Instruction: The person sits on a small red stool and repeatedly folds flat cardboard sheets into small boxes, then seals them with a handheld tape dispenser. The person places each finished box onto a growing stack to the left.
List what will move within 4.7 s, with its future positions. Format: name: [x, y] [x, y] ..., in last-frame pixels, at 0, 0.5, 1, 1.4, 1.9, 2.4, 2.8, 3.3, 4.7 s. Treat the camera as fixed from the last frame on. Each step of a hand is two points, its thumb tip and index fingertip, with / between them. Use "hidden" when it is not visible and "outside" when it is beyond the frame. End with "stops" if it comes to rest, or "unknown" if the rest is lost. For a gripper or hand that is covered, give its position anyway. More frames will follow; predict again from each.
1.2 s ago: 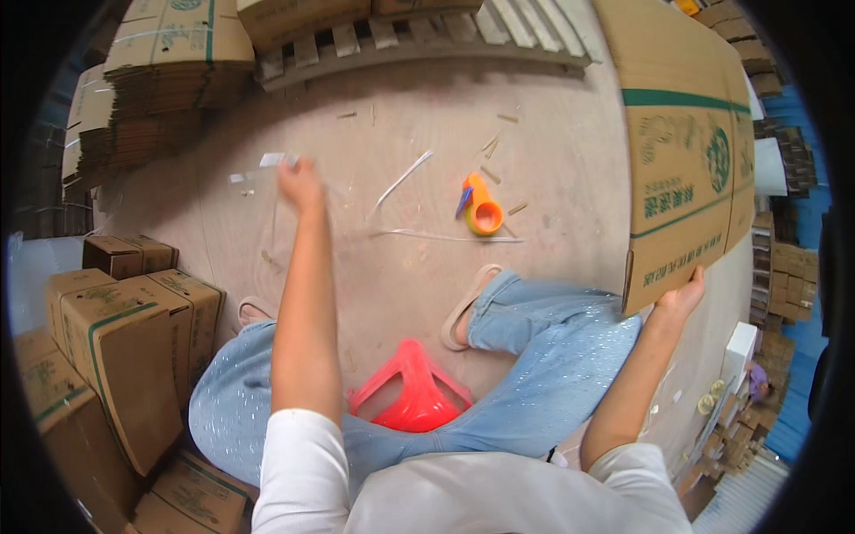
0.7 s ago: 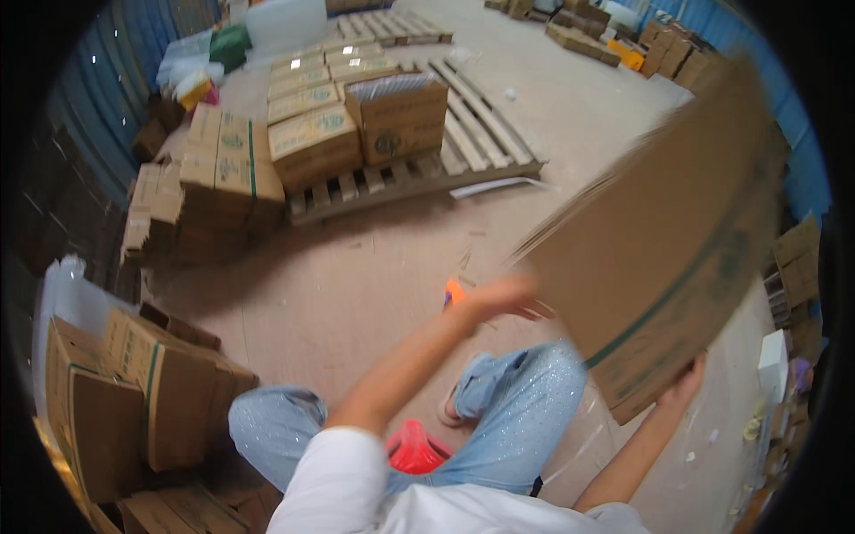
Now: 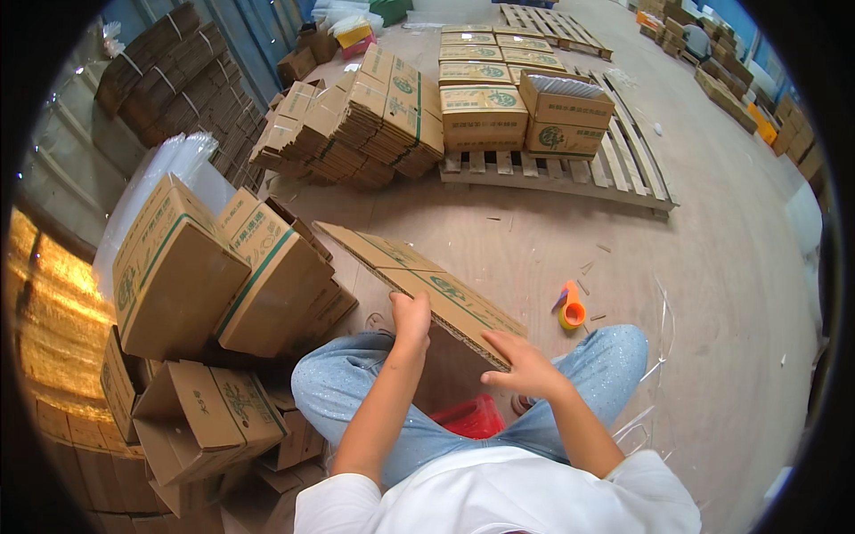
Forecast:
brown cardboard box with green print: [425, 287] [473, 285] [470, 281] [489, 282] [477, 278] [474, 282] [477, 290] [492, 297] [486, 296]
orange and blue tape dispenser: [570, 307] [570, 307] [570, 307] [570, 307] [570, 307] [570, 307] [570, 307] [570, 307] [557, 267]
left hand: [425, 293]/[421, 288] [401, 304]/[392, 296] [401, 291]/[400, 293] [430, 296]/[423, 287] [475, 319]/[452, 325] [450, 278]/[440, 262] [431, 277]/[419, 258] [454, 274]/[453, 252] [472, 272]/[474, 254]
right hand: [489, 363]/[491, 332] [540, 237]/[552, 218] [543, 240]/[556, 219] [543, 265]/[553, 263] [509, 292]/[527, 267] [492, 252]/[500, 245] [525, 276]/[539, 255] [533, 287]/[551, 275] [560, 293]/[568, 256]

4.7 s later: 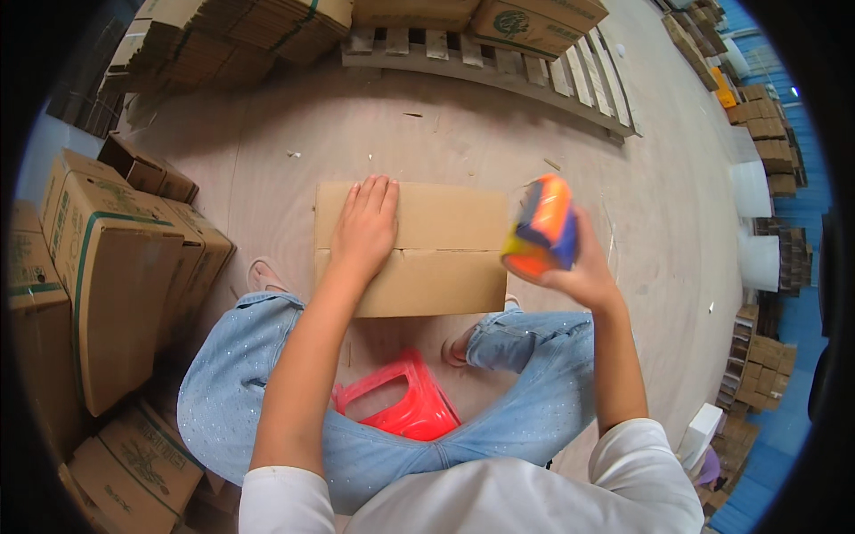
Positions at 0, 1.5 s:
orange and blue tape dispenser: [541, 230] [410, 257]
left hand: [387, 211]/[390, 182] [235, 231]/[245, 233]
right hand: [539, 267]/[552, 205] [430, 280]/[399, 241]

